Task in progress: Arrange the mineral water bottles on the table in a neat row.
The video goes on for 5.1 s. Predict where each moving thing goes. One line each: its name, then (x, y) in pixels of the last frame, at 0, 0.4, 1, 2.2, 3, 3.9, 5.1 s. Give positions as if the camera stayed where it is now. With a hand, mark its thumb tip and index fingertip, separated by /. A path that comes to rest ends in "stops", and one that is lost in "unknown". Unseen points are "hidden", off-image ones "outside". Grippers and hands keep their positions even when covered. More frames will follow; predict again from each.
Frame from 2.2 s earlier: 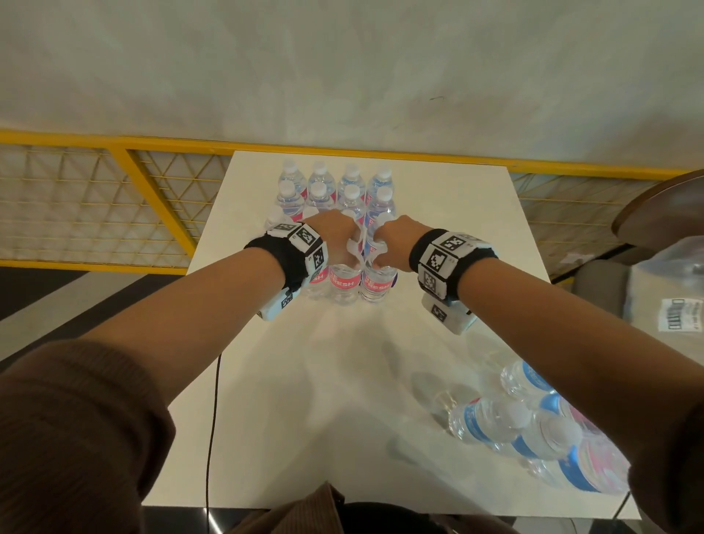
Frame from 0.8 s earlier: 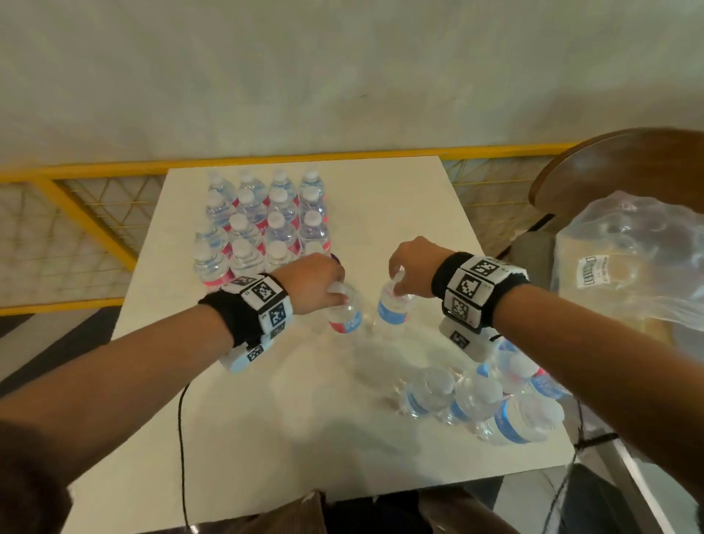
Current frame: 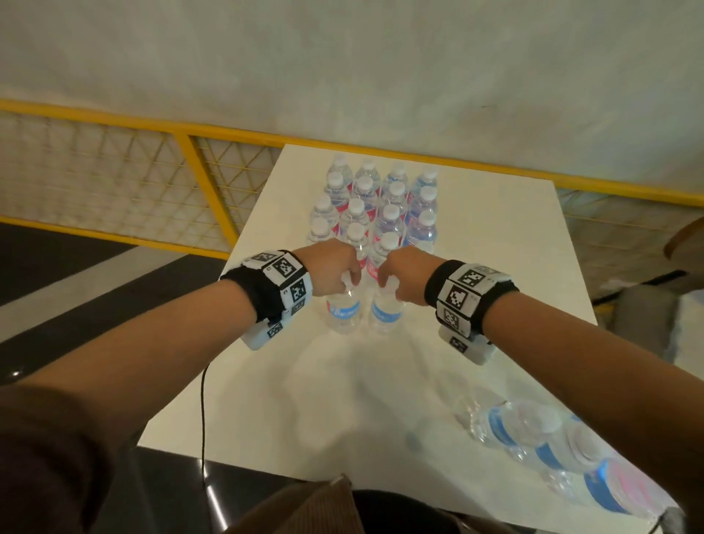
small clear water bottle: (343, 304) (343, 299) (337, 293) (310, 277) stops
small clear water bottle: (386, 306) (386, 304) (389, 303) (338, 282) (362, 294) stops
small clear water bottle: (509, 424) (509, 424) (509, 424) (509, 424) (505, 434) (430, 338) (379, 297)
small clear water bottle: (563, 447) (563, 447) (563, 447) (563, 447) (563, 447) (556, 444) (423, 308)
left hand: (343, 287)/(354, 285) (337, 282)/(353, 278) (347, 282)/(329, 272) (307, 262)/(316, 250) (563, 460)/(574, 420) (452, 333)/(439, 319) (392, 284)/(376, 269)
right hand: (397, 288)/(380, 281) (395, 287)/(383, 275) (389, 284)/(398, 273) (347, 260)/(326, 257) (590, 399)/(583, 374) (582, 444)/(576, 419) (428, 291)/(422, 278)

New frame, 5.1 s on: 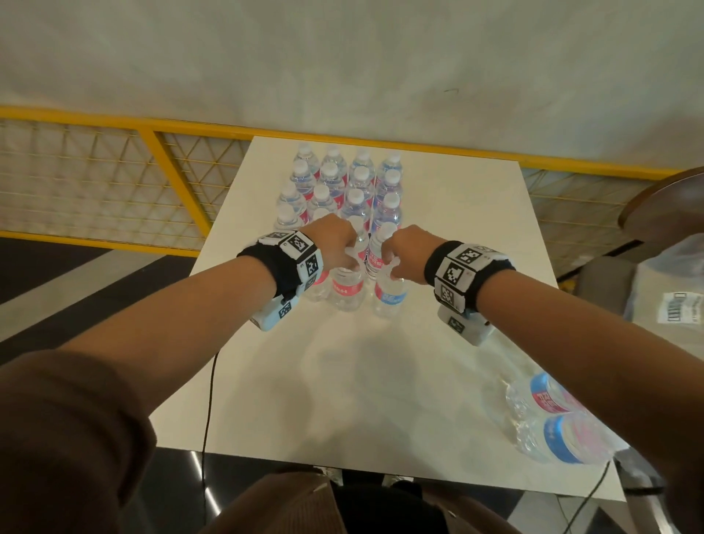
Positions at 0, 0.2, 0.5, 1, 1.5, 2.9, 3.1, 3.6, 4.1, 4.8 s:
small clear water bottle: (389, 287) (385, 286) (384, 282) (383, 283) (380, 282) (383, 268) stops
small clear water bottle: hidden hidden hidden hidden hidden (520, 363) (449, 331) (368, 333) (309, 331) (270, 301)
small clear water bottle: hidden hidden hidden hidden hidden (562, 355) (506, 342) (422, 326) (369, 329) (310, 306)
left hand: (357, 265)/(341, 252) (359, 266)/(352, 245) (354, 265)/(357, 247) (352, 265)/(352, 255) (348, 265)/(346, 259) (528, 354)/(531, 335) (454, 324)/(456, 310) (364, 324)/(383, 313) (311, 320)/(323, 308) (272, 287)/(281, 268)
right hand: (392, 269)/(386, 258) (392, 267)/(379, 251) (396, 259)/(377, 253) (386, 255)/(379, 247) (388, 257)/(370, 248) (579, 344)/(574, 334) (521, 327)/(520, 320) (416, 309)/(425, 293) (363, 314)/(372, 297) (300, 294)/(313, 279)

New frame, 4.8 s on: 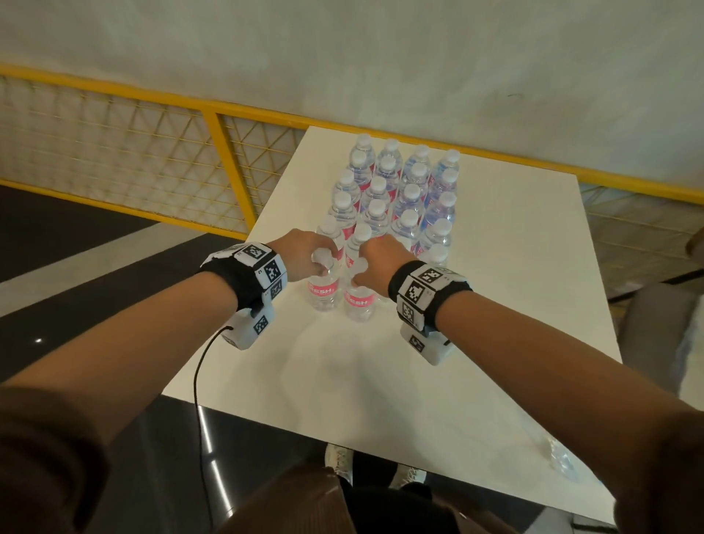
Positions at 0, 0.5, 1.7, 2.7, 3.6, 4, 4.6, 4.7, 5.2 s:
small clear water bottle: (562, 457) (562, 457) (562, 457) (486, 359) (381, 311) (385, 303) stops
small clear water bottle: (587, 423) (587, 423) (587, 423) (550, 381) (421, 318) (419, 309) stops
left hand: (326, 270)/(335, 252) (326, 267)/(332, 251) (592, 409)/(612, 376) (528, 347)/(526, 334) (406, 298)/(397, 276) (394, 286)/(406, 281) (404, 286)/(392, 279) (405, 288)/(392, 280) (394, 284)/(389, 286)
right hand: (352, 279)/(365, 267) (352, 274)/(347, 250) (653, 411)/(631, 376) (590, 355)/(581, 342) (426, 300)/(438, 289) (431, 298)/(421, 271) (438, 287)/(418, 273) stops

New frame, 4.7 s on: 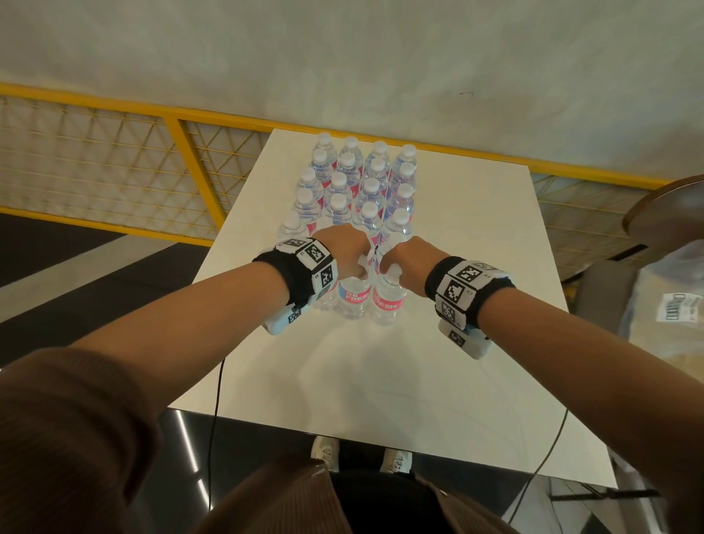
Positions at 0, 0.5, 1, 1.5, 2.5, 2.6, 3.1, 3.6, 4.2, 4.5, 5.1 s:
left hand: (367, 275)/(355, 269) (356, 272)/(351, 274) (358, 276)/(365, 268) (352, 264)/(356, 272) (360, 251)/(366, 224) (337, 220)/(338, 204) (298, 227)/(291, 217) (272, 210)/(294, 226) (285, 178)/(301, 200) (295, 210)/(286, 190) (355, 284)/(360, 253)
right hand: (398, 272)/(380, 262) (394, 273)/(384, 259) (391, 283)/(386, 261) (391, 274)/(390, 264) (381, 269)/(390, 251) (389, 250)/(395, 235) (386, 244)/(393, 224) (401, 239)/(402, 258) (413, 203)/(402, 221) (403, 224)/(417, 225) (385, 288)/(378, 267)

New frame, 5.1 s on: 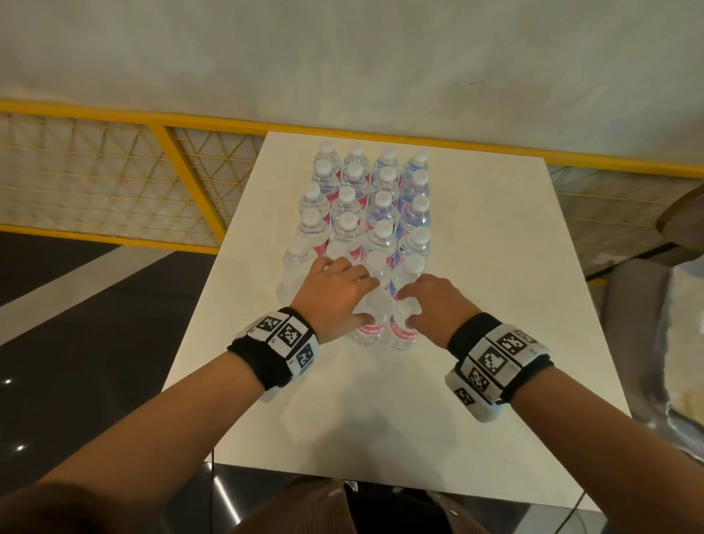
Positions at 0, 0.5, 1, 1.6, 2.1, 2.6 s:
left hand: (374, 317)/(376, 280) (382, 270)/(382, 242) (390, 239)/(385, 219) (395, 228)/(391, 202) (299, 236)/(293, 237) (268, 276)/(265, 265)
right hand: (406, 319)/(396, 293) (416, 267)/(413, 241) (418, 240)/(420, 227) (417, 238)/(416, 219) (420, 281)/(431, 304) (434, 299)/(437, 318)

